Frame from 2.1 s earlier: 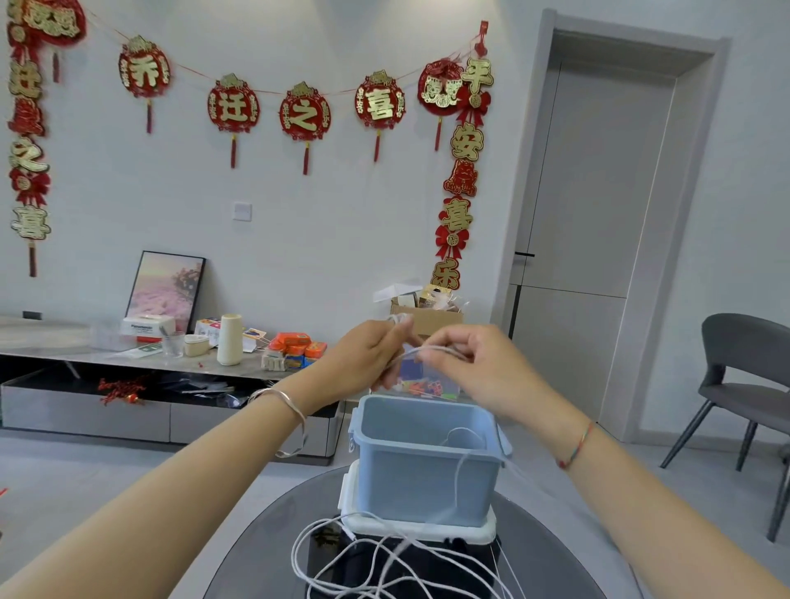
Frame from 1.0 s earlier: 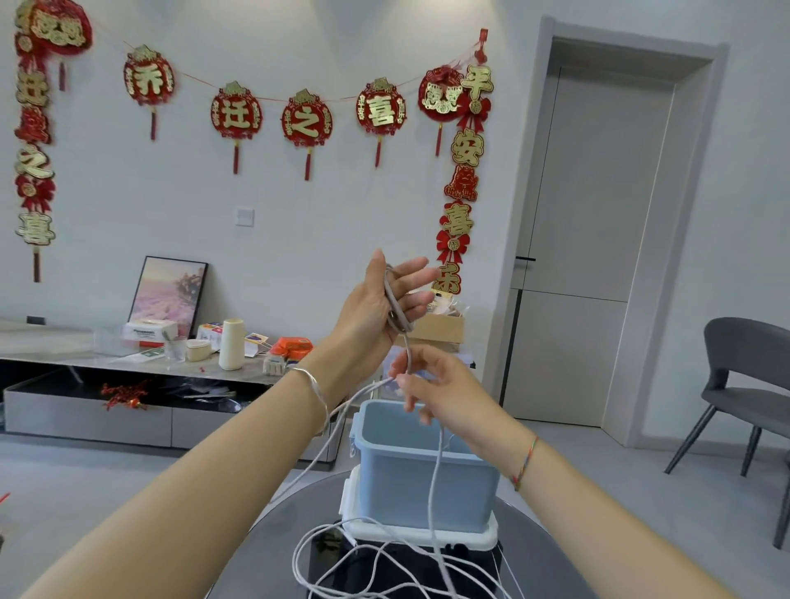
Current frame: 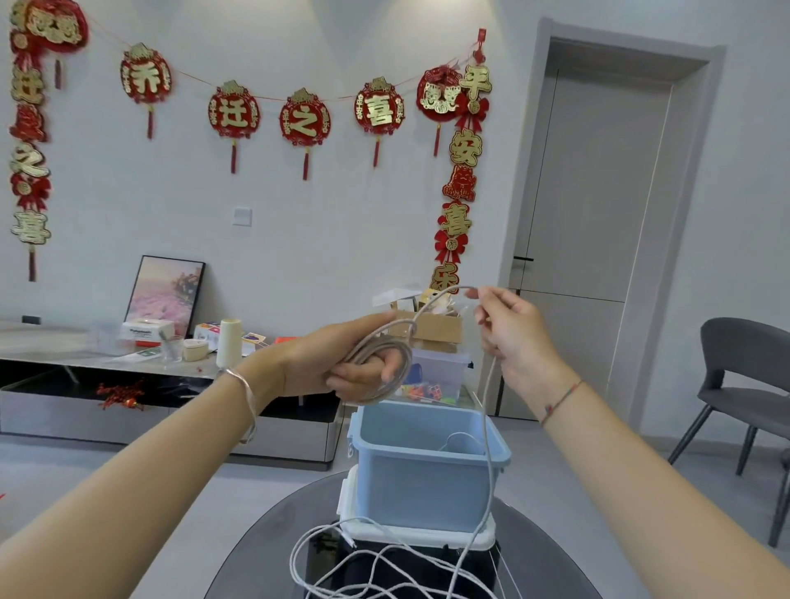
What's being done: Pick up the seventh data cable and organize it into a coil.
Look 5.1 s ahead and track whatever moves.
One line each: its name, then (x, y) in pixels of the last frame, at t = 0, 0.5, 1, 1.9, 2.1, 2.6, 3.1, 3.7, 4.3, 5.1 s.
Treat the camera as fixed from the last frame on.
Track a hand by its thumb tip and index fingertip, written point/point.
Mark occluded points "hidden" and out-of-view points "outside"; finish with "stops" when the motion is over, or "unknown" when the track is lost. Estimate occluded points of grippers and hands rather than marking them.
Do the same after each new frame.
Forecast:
white data cable: (379, 367) (383, 349) (341, 282) (403, 406) (415, 390) (364, 290) (400, 348) (410, 310) (392, 378) (383, 331)
left hand: (398, 315)/(389, 378) (394, 296)/(374, 341) (314, 241)/(332, 265) (429, 381)/(422, 449) (427, 338)/(426, 398) (336, 241)/(386, 251) (404, 300)/(433, 362) (395, 262)/(432, 282) (399, 347)/(417, 397) (357, 285)/(393, 298)
right hand: (483, 287)/(463, 292) (410, 344)/(394, 319) (391, 397)/(403, 425) (531, 272)/(518, 307) (517, 300)/(505, 331) (415, 369)/(410, 399) (410, 340)/(420, 357) (435, 344)/(418, 366) (422, 362)/(430, 370) (436, 400)/(428, 380)

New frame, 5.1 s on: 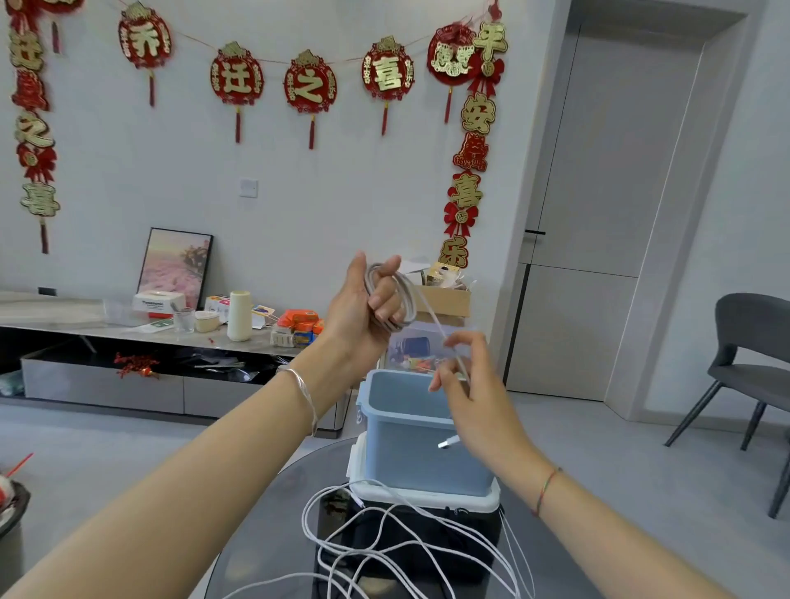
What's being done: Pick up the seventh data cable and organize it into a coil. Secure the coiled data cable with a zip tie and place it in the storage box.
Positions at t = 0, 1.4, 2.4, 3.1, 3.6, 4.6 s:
white data cable: (391, 296) (451, 431) (435, 446) (436, 483) (417, 492) (435, 527)
black cable tie: hidden hidden hidden hidden (457, 507) (463, 481)
left hand: (365, 249)/(402, 262) (468, 383)/(455, 435) (430, 391)/(433, 441) (449, 442)/(442, 457) (423, 449)/(414, 467) (447, 477)/(434, 497)
right hand: (444, 366)/(436, 346) (458, 379)/(444, 367) (447, 436)/(446, 429) (457, 463)/(464, 462) (463, 508)/(460, 504) (465, 484)/(463, 483)

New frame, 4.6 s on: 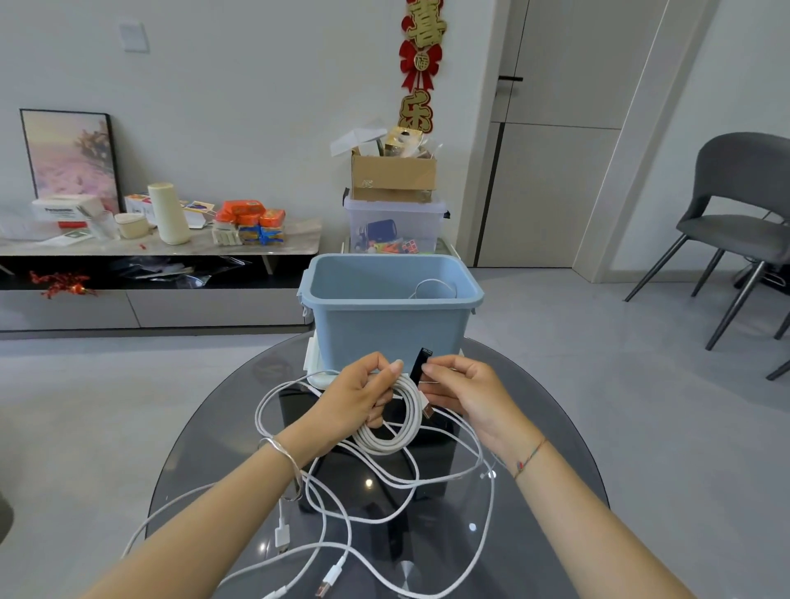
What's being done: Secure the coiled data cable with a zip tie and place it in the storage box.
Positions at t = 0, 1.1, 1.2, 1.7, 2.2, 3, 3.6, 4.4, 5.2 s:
white data cable: (389, 415) (379, 414) (379, 418) (395, 417) (384, 416) (386, 419) (383, 419) (378, 418) (382, 389)
black cable tie: (420, 364) (389, 367) (392, 370) (390, 376) (388, 382) (407, 377) (400, 377) (381, 379) (396, 352)
left hand: (400, 362)/(386, 385) (381, 355)/(371, 377) (383, 357)/(372, 377) (401, 364)/(386, 384) (387, 355)/(378, 377) (395, 374)/(387, 383) (392, 377)/(380, 385) (369, 366)/(371, 378) (384, 338)/(390, 355)
right hand: (422, 367)/(419, 366) (379, 417)/(380, 394) (387, 405)/(386, 392) (412, 364)/(406, 370) (386, 394)/(389, 390) (411, 367)/(424, 365) (413, 369)/(407, 368) (388, 388)/(380, 378) (386, 361)/(396, 343)

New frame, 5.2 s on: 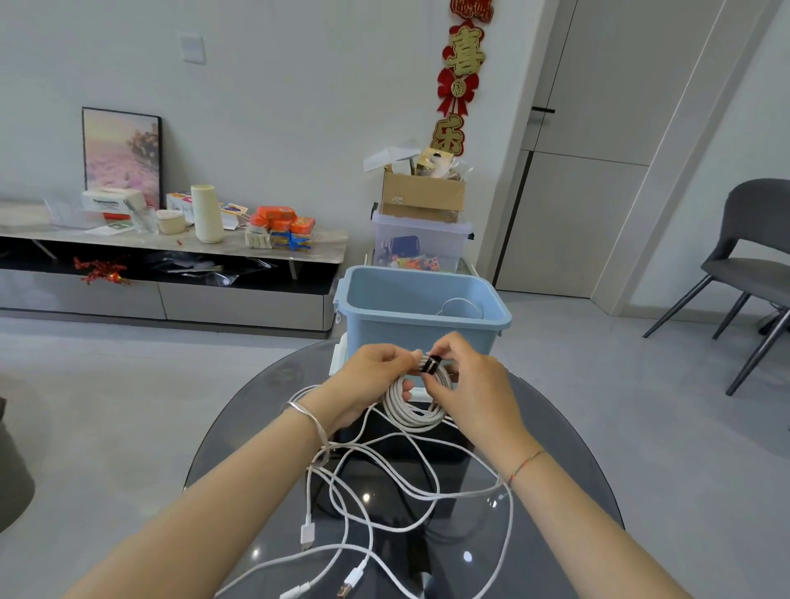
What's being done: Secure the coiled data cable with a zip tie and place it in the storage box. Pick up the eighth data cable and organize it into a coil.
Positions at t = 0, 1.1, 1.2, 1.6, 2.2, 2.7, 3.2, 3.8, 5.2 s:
white data cable: (416, 398) (389, 305) (381, 309) (375, 308) hidden hidden hidden hidden hidden
black cable tie: (431, 364) (402, 292) (393, 298) (382, 303) hidden hidden hidden hidden hidden
white data cable: (385, 472) (385, 472) (385, 472) (385, 472) (374, 454) (337, 478) (394, 286) (426, 144) (434, 172)
left hand: (421, 350)/(424, 366) (374, 270)/(357, 258) (371, 267)/(357, 257) (373, 280)/(356, 265) (356, 411)/(345, 391) (318, 471)/(301, 503) (362, 256)/(382, 270) (444, 3)/(494, 2) (439, 157)/(448, 198)
right hand: (421, 371)/(432, 355) (397, 299)/(408, 294) (385, 303)/(397, 302) (400, 279)/(403, 276) (414, 445)/(414, 441) (360, 466)/(360, 458) (393, 307)/(392, 311) (413, 184)/(397, 195) (461, 136)/(478, 120)

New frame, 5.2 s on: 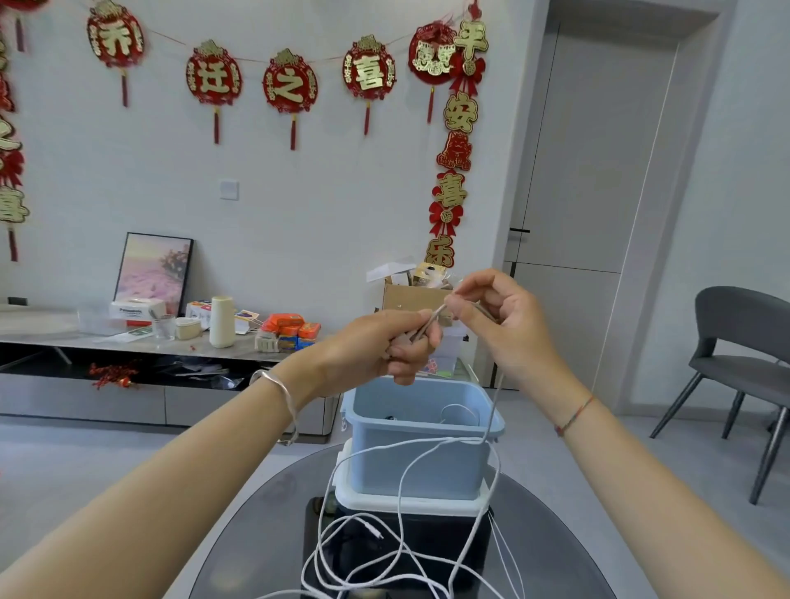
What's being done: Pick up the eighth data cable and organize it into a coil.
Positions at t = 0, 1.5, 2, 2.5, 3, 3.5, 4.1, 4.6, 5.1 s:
white data cable: (427, 325) (419, 338) (411, 312) (413, 312) (399, 301) (406, 302) (378, 305) (399, 337) (390, 286)
left hand: (430, 313)/(437, 345) (413, 312)/(392, 340) (386, 274)/(376, 297) (375, 273)/(388, 293) (360, 264)/(366, 280) (383, 295)/(381, 320) (374, 247)/(403, 268) (413, 309)/(414, 372) (381, 239)/(394, 260)
right hand: (444, 300)/(455, 291) (433, 313)/(435, 334) (427, 330)/(405, 326) (452, 334)/(435, 336) (441, 452)/(433, 461) (437, 315)/(421, 329) (372, 374)/(354, 366) (403, 312)/(411, 342) (440, 275)/(432, 311)

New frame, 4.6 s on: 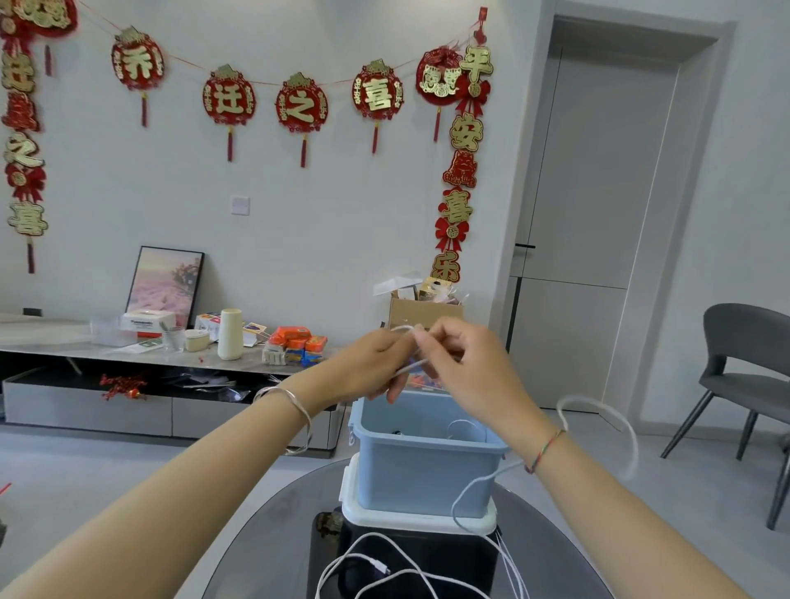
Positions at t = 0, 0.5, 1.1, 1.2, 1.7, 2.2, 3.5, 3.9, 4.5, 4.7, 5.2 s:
white data cable: (407, 352) (399, 302) (380, 300) (382, 292) (421, 343) (372, 314) (374, 323) (399, 335) (371, 328) (386, 348) (412, 367)
left hand: (423, 326)/(424, 387) (393, 259)/(406, 281) (378, 246)/(407, 259) (406, 271)/(419, 287) (414, 319)/(391, 359) (356, 269)/(346, 300) (387, 315)/(361, 349) (392, 280)/(386, 312) (375, 290)/(396, 319) (400, 323)/(396, 361) (422, 318)/(408, 364)
right hand: (414, 329)/(421, 358) (449, 293)/(441, 328) (385, 403)/(371, 400) (388, 380)/(386, 393) (440, 351)/(434, 336) (436, 402)/(424, 421) (442, 326)/(429, 330) (425, 330)/(407, 347) (376, 398)/(366, 398) (400, 345)/(412, 354) (450, 298)/(437, 340)

